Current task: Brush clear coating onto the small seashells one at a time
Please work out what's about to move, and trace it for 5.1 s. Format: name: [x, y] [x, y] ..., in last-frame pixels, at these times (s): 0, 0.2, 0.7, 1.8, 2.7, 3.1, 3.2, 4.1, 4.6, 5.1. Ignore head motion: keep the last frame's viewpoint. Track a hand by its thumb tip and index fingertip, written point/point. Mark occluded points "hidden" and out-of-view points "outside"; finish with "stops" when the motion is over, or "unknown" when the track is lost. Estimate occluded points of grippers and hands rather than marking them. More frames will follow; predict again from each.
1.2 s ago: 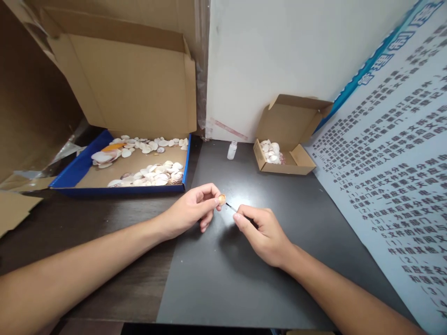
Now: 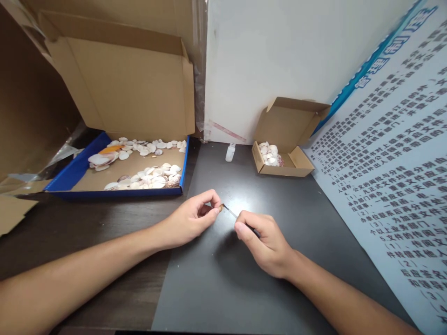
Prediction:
applicator brush with black cap: [236, 218] [238, 214] [236, 218] [236, 221] [233, 225] [233, 227] [229, 230] [238, 224] [234, 224] [238, 217]
right hand: [234, 223]/[248, 240] [235, 220]/[248, 238] [235, 221]/[248, 239] [229, 232]/[238, 241] [227, 244]/[233, 244] [242, 248]/[233, 249] [240, 248]/[233, 251] [250, 243]/[243, 248] [247, 246]/[238, 252] [248, 237]/[239, 242]

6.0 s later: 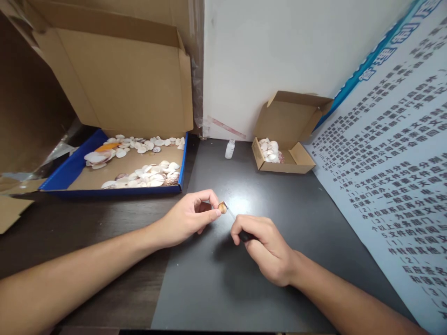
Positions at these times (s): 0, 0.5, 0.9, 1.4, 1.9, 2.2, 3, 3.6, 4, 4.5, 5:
applicator brush with black cap: [237, 224] [241, 213] [232, 233] [238, 220] [234, 232] [235, 232] [235, 230] [236, 220] [235, 221] [239, 214] [236, 220]
right hand: [250, 243]/[244, 248] [246, 238]/[244, 241] [242, 250]/[239, 251] [246, 241]/[245, 245] [242, 250]/[242, 251] [244, 251]/[242, 253] [243, 250]/[242, 252] [240, 239]/[241, 244] [242, 242]/[238, 243] [241, 234]/[242, 236] [241, 240]/[243, 241]

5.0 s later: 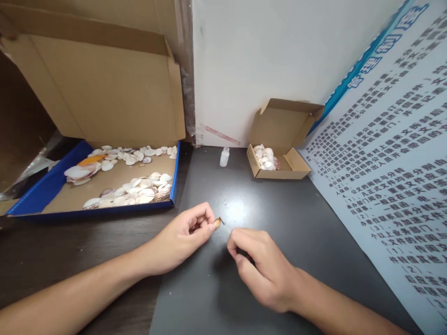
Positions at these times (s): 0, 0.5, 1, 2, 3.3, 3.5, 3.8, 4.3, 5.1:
right hand: [239, 261]/[241, 263] [234, 256]/[231, 252] [238, 250]/[235, 248] [238, 257]/[237, 256] [237, 253]/[234, 251] [238, 260]/[235, 257] [238, 254]/[236, 254] stops

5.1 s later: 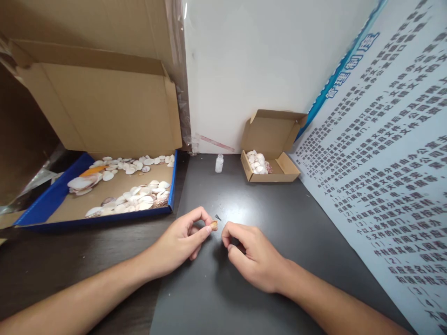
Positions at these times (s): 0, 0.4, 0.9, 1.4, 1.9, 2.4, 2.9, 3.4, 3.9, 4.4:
small orange seashell: [214, 225] [214, 225] [212, 223] [212, 222] [209, 219] [205, 214] [206, 216] stops
left hand: [215, 226]/[210, 231] [216, 226]/[209, 232] [216, 223]/[207, 229] [217, 226]/[206, 229] [213, 221]/[204, 224] [211, 215]/[201, 218] [214, 219]/[202, 220] [214, 220]/[203, 223] stops
right hand: [233, 251]/[231, 253] [233, 252]/[231, 253] [234, 254]/[232, 255] [231, 247]/[234, 259] [226, 244]/[230, 235] [226, 241]/[228, 236] [229, 238]/[229, 233] stops

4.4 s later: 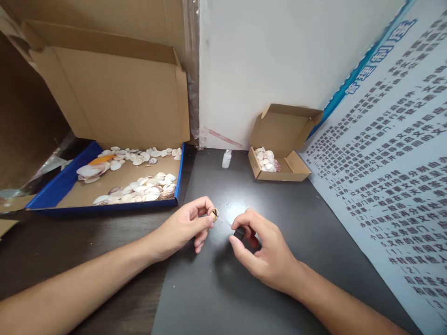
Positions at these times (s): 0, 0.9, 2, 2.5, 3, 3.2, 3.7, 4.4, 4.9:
applicator brush with black cap: [233, 227] [232, 228] [235, 221] [236, 219] [234, 224] [233, 227] [233, 228] [239, 217] [241, 219]
right hand: [235, 234]/[234, 231] [234, 239]/[233, 235] [235, 237]/[234, 233] [236, 231]/[234, 229] [236, 234]/[234, 232] [235, 234]/[233, 231] [235, 234]/[233, 231] [241, 222]/[239, 224] [244, 216]/[243, 223]

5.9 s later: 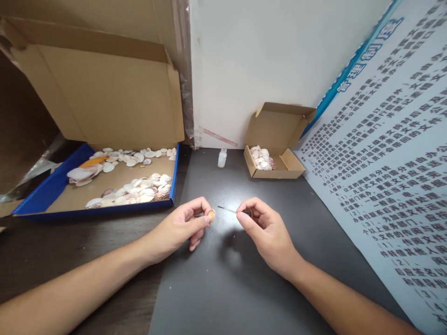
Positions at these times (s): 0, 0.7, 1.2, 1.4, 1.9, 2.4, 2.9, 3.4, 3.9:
applicator brush with black cap: [238, 214] [236, 216] [231, 221] [232, 219] [232, 212] [234, 219] [234, 212] [231, 220] [232, 212]
right hand: [237, 214]/[237, 219] [235, 219]/[236, 223] [233, 220]/[231, 227] [235, 219]/[231, 224] [237, 220]/[230, 217] [240, 220]/[231, 220] [238, 221]/[233, 218] [233, 234]/[230, 230] [233, 226]/[226, 214]

